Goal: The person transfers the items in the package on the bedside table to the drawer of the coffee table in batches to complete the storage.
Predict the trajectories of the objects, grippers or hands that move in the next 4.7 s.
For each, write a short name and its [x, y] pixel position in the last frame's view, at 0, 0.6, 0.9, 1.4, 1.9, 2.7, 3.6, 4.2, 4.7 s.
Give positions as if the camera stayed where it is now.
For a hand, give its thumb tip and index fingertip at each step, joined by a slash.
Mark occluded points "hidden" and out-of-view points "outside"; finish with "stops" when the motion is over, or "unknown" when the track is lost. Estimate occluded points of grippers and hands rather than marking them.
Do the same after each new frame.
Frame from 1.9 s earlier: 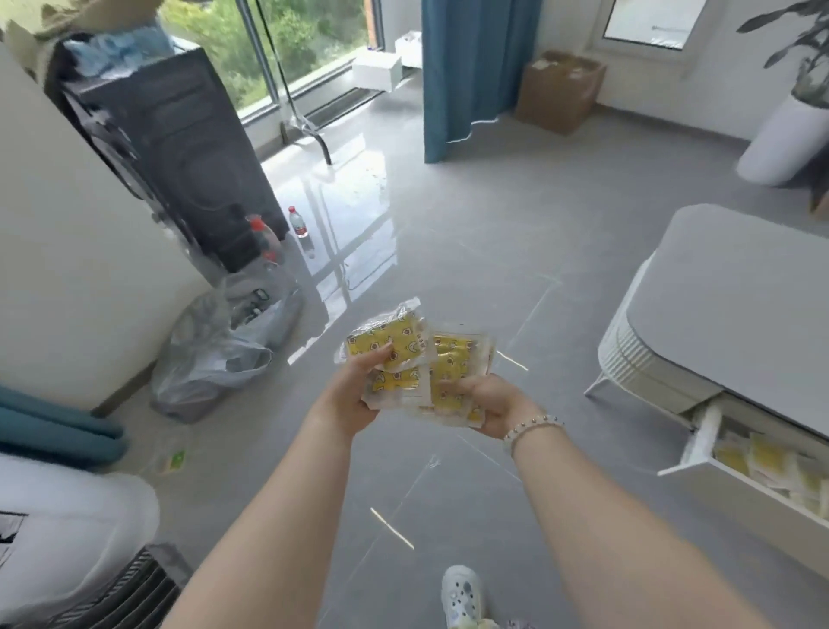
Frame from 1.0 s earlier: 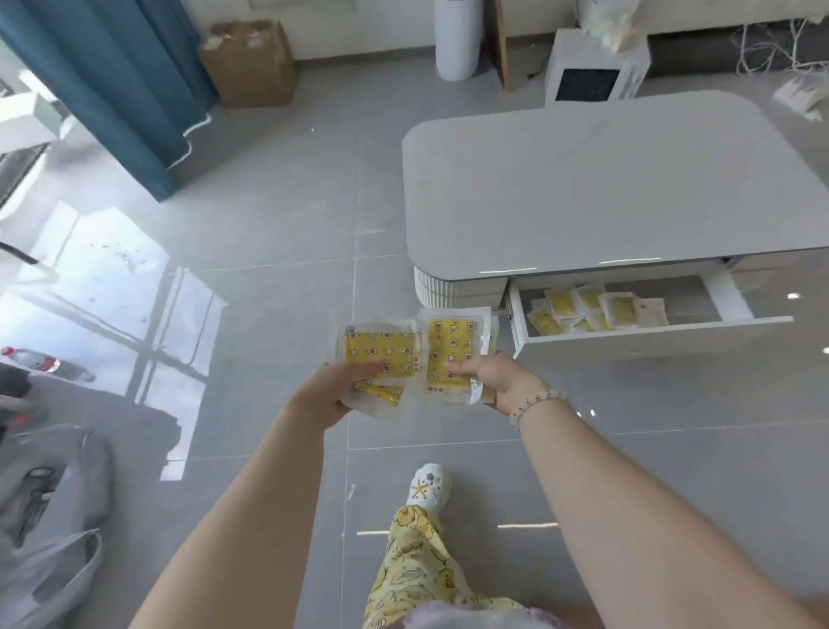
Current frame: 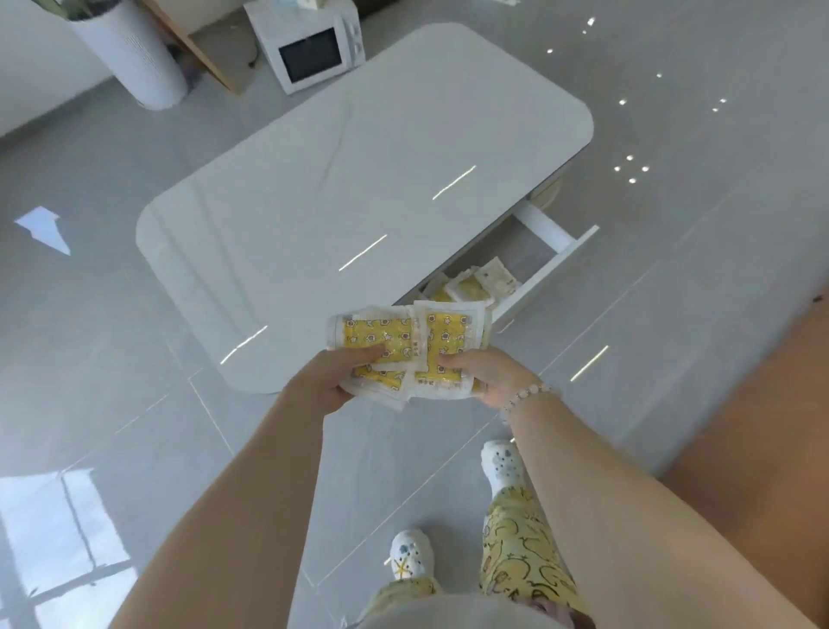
bunch of yellow and white packets: [377, 350] [497, 249] [491, 276] [459, 285] [464, 271] hidden hidden hidden hidden
bunch of yellow and white packets: [449, 348] [546, 234] [535, 268] [492, 268] [495, 264] [476, 213] hidden hidden hidden
left hand: [387, 353]/[389, 342] [508, 245]/[498, 246] [501, 275]/[496, 277] [463, 275]/[443, 298] [468, 268]/[447, 276] [438, 213]/[433, 223] [88, 438]/[87, 456] outside unknown
right hand: [421, 364]/[427, 356] [539, 242]/[534, 237] [526, 273]/[523, 274] [484, 273]/[486, 271] [489, 268]/[501, 264] [464, 184]/[459, 190] [122, 352]/[122, 361] outside unknown

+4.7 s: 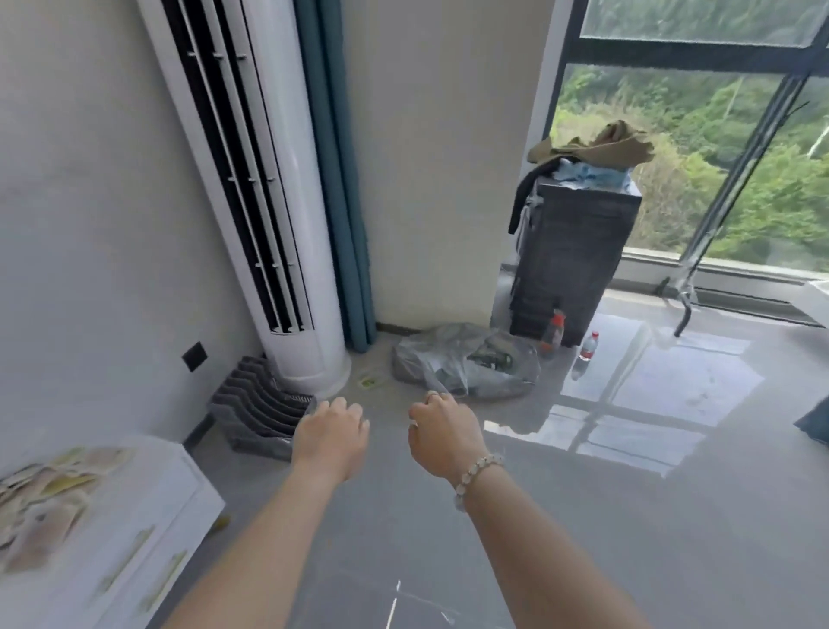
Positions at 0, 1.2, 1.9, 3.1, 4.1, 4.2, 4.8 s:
bunch of beige and yellow packets: hidden hidden hidden [47, 531] [53, 545] [52, 542] [32, 503]
bunch of white printed packets: hidden hidden hidden [71, 459] [72, 456] [73, 455] [115, 427]
left hand: [366, 411]/[354, 412] [20, 446]/[22, 466] outside [88, 491]/[31, 536] [100, 537]/[68, 550] [106, 531]/[73, 544] [27, 520]/[31, 516]
right hand: [413, 414]/[414, 412] [100, 394]/[103, 403] [42, 386]/[47, 395] [53, 488]/[84, 450] [76, 469]/[89, 453] [81, 465]/[89, 451] [118, 423]/[120, 424]

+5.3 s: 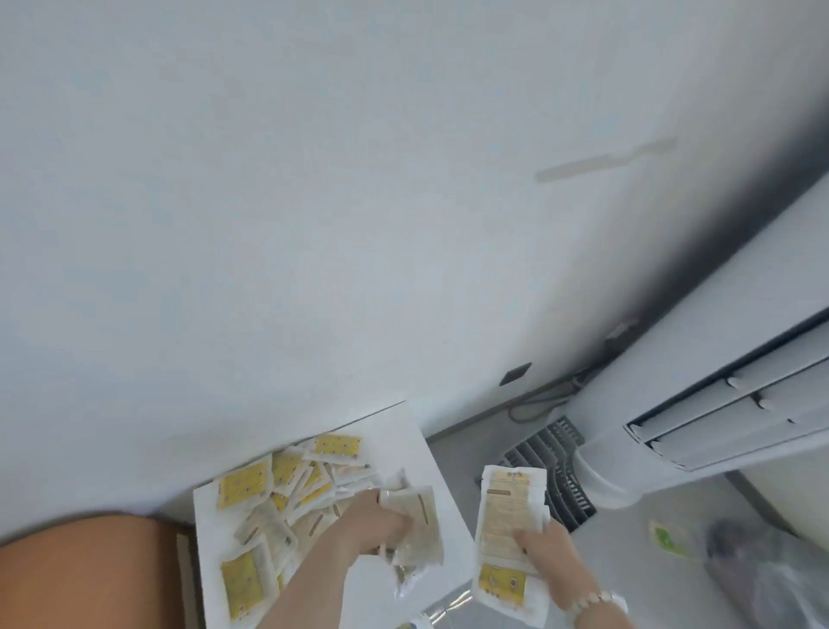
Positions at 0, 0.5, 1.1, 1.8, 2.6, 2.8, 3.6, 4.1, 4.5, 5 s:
bunch of beige and yellow packets: [412, 532] [564, 576] outside hidden hidden hidden hidden hidden hidden hidden
bunch of white printed packets: [509, 542] outside outside hidden hidden hidden hidden hidden hidden hidden
left hand: [409, 524]/[412, 519] [559, 566]/[561, 549] outside unknown
right hand: [516, 537]/[506, 521] outside outside unknown

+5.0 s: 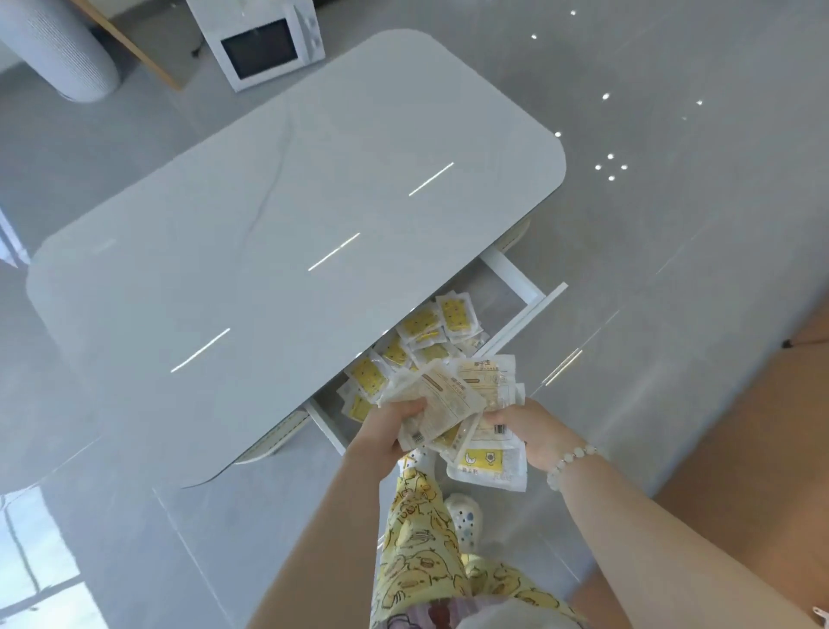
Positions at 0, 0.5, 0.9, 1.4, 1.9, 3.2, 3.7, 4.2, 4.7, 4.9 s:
bunch of beige and yellow packets: [434, 405] [396, 375] [384, 377] [377, 383] [364, 378] hidden hidden hidden hidden hidden
bunch of white printed packets: [490, 421] [437, 374] [417, 368] [402, 375] [390, 355] hidden hidden hidden hidden hidden
left hand: [428, 404]/[427, 398] [387, 376]/[388, 379] [381, 368]/[371, 379] [366, 379]/[354, 383] [353, 392]/[358, 391] outside unknown
right hand: [476, 423]/[470, 409] [421, 371]/[429, 366] [406, 356]/[418, 343] [395, 358]/[394, 352] [394, 348]/[390, 344] outside outside unknown

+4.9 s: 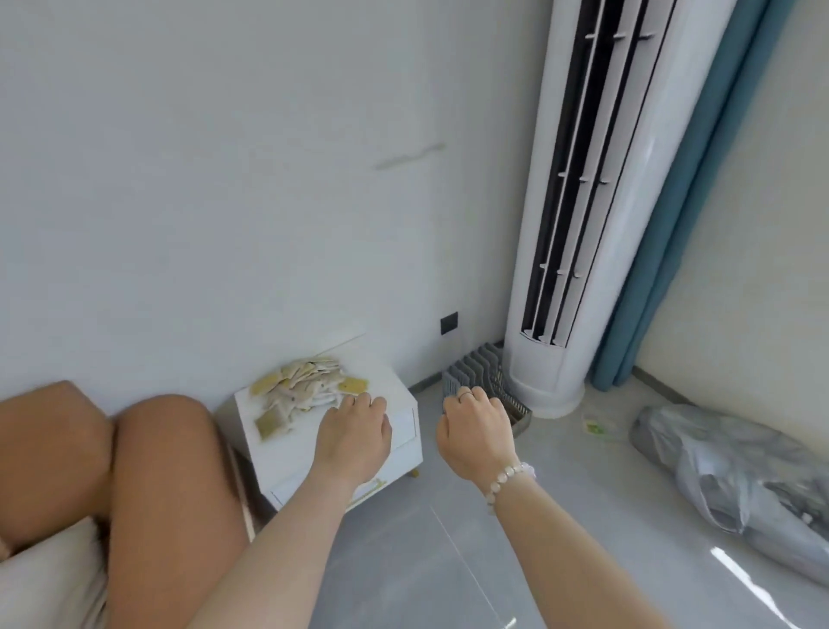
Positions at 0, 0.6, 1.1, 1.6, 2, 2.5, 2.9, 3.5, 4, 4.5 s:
left hand: [380, 408]/[376, 408] [305, 412]/[303, 404] [260, 334]/[259, 346] [265, 336]/[263, 346] [258, 362]/[251, 355] [273, 355]/[258, 358] [299, 364]/[270, 367] [294, 364]/[274, 374] [276, 377]/[252, 384] [270, 381]/[240, 399]
right hand: [450, 418]/[454, 437] [367, 366]/[371, 372] [309, 318]/[315, 325] [331, 311]/[338, 319] [332, 318]/[338, 322] [320, 346]/[326, 338] [310, 369]/[324, 356] [316, 366]/[324, 356] [325, 364]/[323, 356] [331, 360]/[324, 355]

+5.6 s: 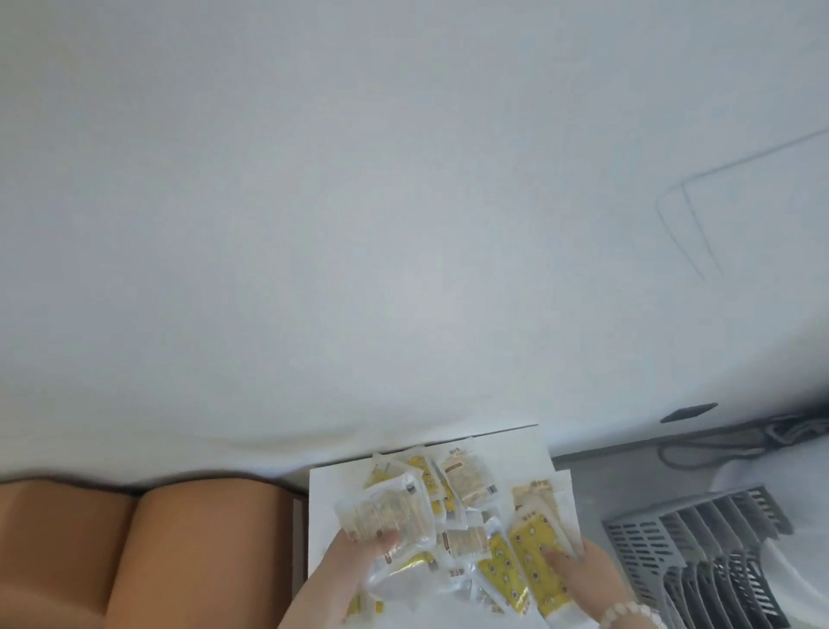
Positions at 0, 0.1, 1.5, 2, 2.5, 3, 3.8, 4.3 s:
bunch of clear and yellow packets: [389, 529] [407, 527] outside hidden hidden hidden hidden hidden
bunch of yellow patterned packets: [545, 547] [554, 562] outside hidden hidden hidden hidden hidden
left hand: [406, 538]/[389, 525] [434, 538]/[406, 524] outside unknown
right hand: [543, 554]/[545, 563] [552, 567]/[553, 570] outside unknown

